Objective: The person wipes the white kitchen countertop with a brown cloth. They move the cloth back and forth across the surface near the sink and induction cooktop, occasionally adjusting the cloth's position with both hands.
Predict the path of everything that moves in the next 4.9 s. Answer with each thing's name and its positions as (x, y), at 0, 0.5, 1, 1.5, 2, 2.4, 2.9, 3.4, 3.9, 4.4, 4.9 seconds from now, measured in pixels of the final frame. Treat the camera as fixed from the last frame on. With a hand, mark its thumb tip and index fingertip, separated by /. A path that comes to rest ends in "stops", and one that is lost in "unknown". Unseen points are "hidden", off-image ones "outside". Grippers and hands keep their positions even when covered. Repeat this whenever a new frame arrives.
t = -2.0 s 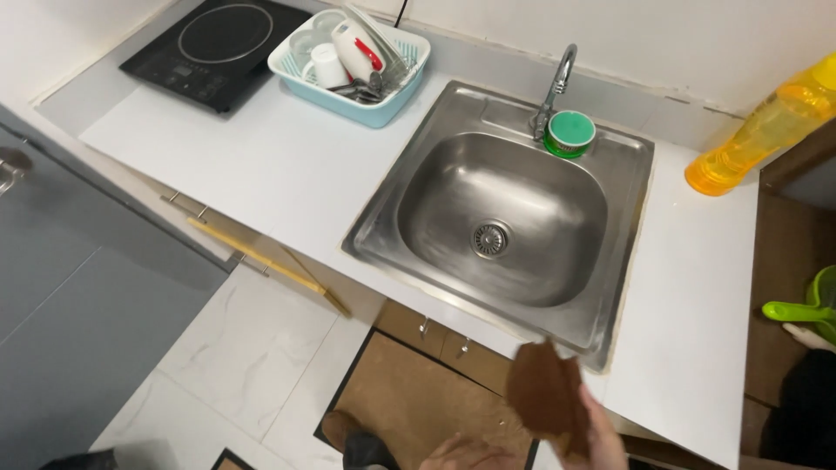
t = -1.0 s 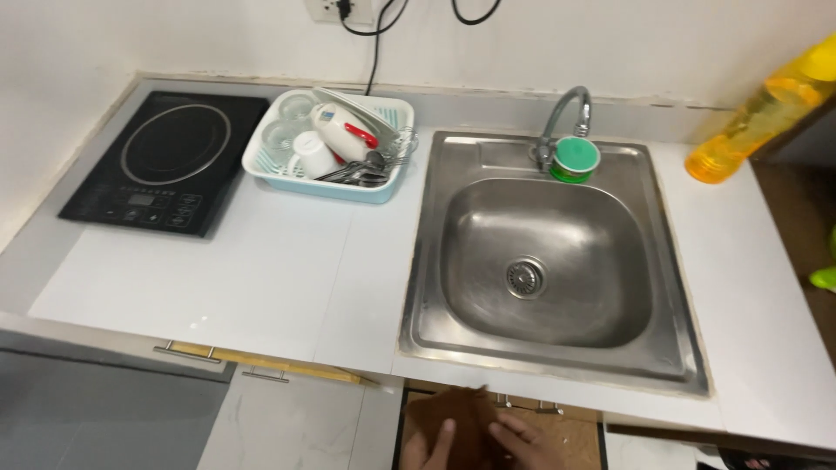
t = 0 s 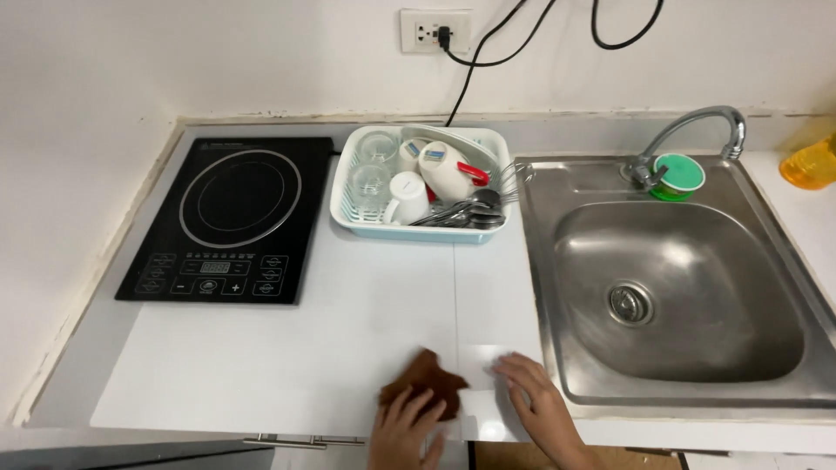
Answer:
brown cloth: (423, 388) (384, 328) (423, 266) (358, 324) (351, 317) (351, 317) (351, 317) (351, 317) (348, 300) (506, 337) (346, 273)
left hand: (443, 430)/(444, 404) (407, 354)/(396, 316) (441, 282)/(424, 250) (379, 343)/(374, 307) (453, 243)/(379, 234) (461, 246)/(387, 233) (396, 226)/(332, 207) (390, 234)/(337, 212) (357, 319)/(355, 299) (523, 364)/(535, 332) (372, 286)/(351, 259)
right hand: (511, 386)/(495, 367) (485, 366)/(488, 331) (486, 362)/(490, 329) (517, 362)/(524, 330) (518, 363)/(526, 330) (495, 322)/(508, 287) (444, 232)/(506, 213) (465, 233)/(512, 211) (518, 354)/(513, 326) (555, 359)/(558, 330) (543, 355)/(548, 328)

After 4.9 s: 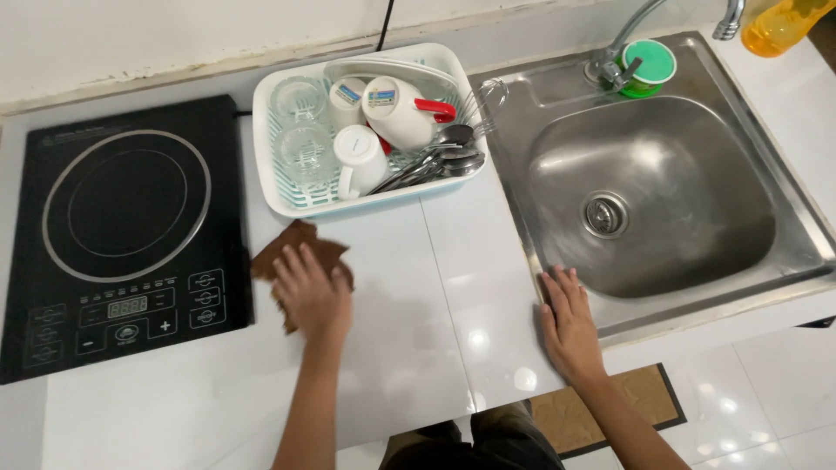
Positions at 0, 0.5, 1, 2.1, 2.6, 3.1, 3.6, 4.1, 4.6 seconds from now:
brown cloth: (300, 265) (445, 270) (409, 246) (478, 275) (328, 340) (493, 291) (429, 329) (291, 351) (98, 399)
left hand: (337, 273)/(302, 247) (463, 292)/(472, 256) (439, 255)/(418, 215) (498, 298)/(490, 255) (267, 378)/(244, 349) (274, 378)/(242, 349) (267, 379)/(236, 350) (93, 446)/(89, 414) outside/(34, 432)
right hand: (542, 306)/(542, 275) (529, 316)/(527, 279) (508, 292)/(518, 250) (503, 301)/(494, 264) (314, 367)/(299, 329) (478, 308)/(475, 269) (410, 358)/(406, 310) (265, 366)/(273, 320) (65, 442)/(61, 393)

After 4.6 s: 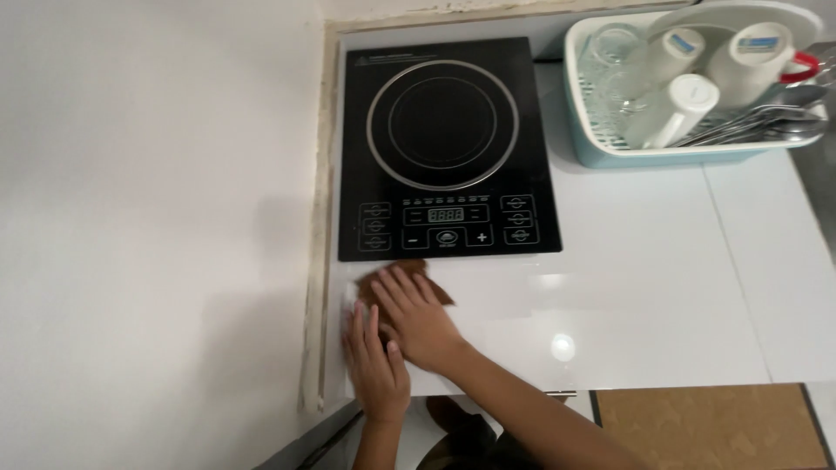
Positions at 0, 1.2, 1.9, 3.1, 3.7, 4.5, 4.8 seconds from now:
brown cloth: (400, 295) (511, 351) (702, 327) (680, 319) (702, 206) (799, 244) (615, 241)
left hand: (389, 341)/(374, 308) (446, 344)/(439, 312) (650, 333)/(638, 290) (628, 303)/(613, 266) (638, 302)/(624, 261) (644, 301)/(620, 259) (639, 298)/(603, 258)
right hand: (377, 325)/(373, 282) (487, 380)/(478, 335) (683, 336)/(673, 294) (658, 350)/(646, 306) (674, 216)/(694, 176) (769, 250)/(793, 215) (590, 275)/(592, 229)

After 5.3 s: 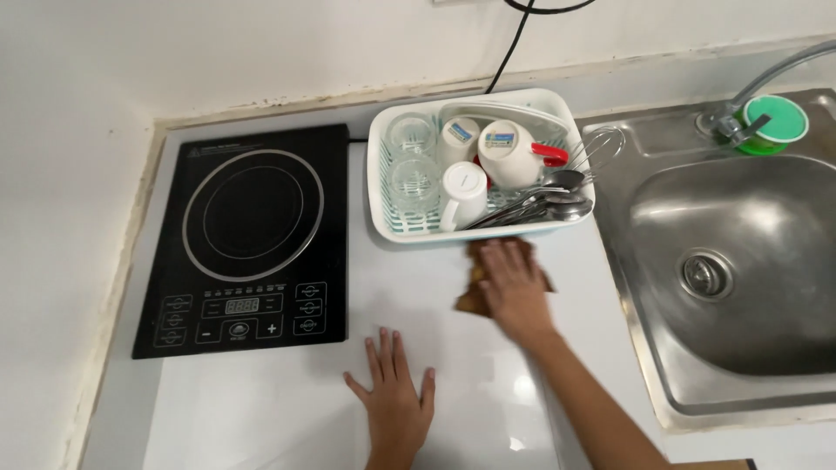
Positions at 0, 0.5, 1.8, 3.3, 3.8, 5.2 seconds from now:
brown cloth: (503, 274) (444, 304) (562, 259) (721, 394) (600, 421) (442, 433)
left hand: (429, 371)/(395, 335) (431, 366)/(388, 334) (433, 367)/(400, 330) (484, 403)/(482, 358) (567, 424)/(569, 374) (474, 438)/(480, 378)
right hand: (486, 282)/(486, 249) (426, 321)/(419, 284) (537, 256)/(559, 228) (686, 391)/(713, 358) (563, 445)/(566, 401) (473, 432)/(486, 386)

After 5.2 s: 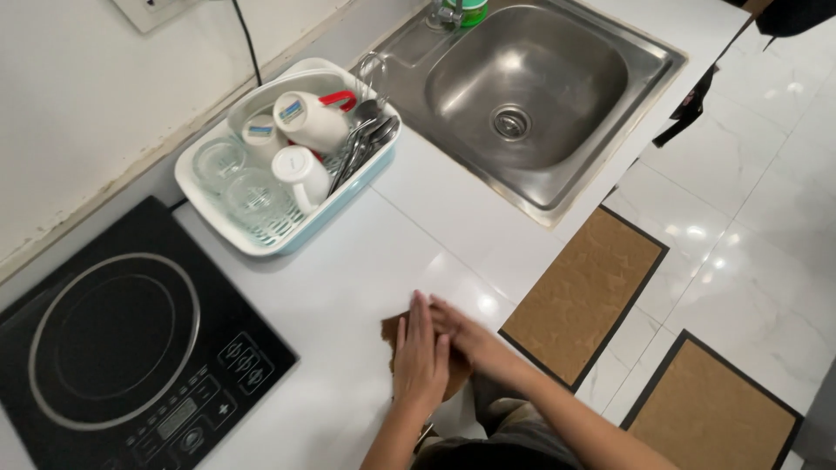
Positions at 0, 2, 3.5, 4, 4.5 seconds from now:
brown cloth: (425, 352) (427, 325) (500, 243) hidden hidden
left hand: (446, 333)/(421, 294) (452, 337)/(425, 306) (531, 245)/(529, 202) unknown
right hand: (442, 329)/(429, 296) (517, 215)/(507, 202) (527, 217)/(520, 185) (512, 232)/(500, 203) (503, 235)/(492, 207)

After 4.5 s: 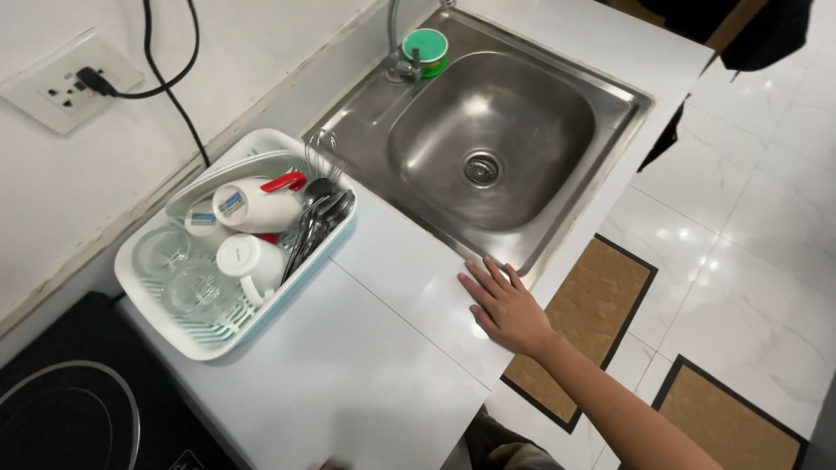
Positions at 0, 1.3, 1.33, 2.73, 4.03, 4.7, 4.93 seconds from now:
brown cloth: hidden outside (330, 467) hidden outside (415, 403) outside
left hand: outside/(372, 428) outside/(312, 462) (361, 458)/(327, 439) unknown
right hand: (472, 309)/(459, 278) (471, 307)/(459, 273) (471, 307)/(459, 273) (440, 348)/(432, 305) stops

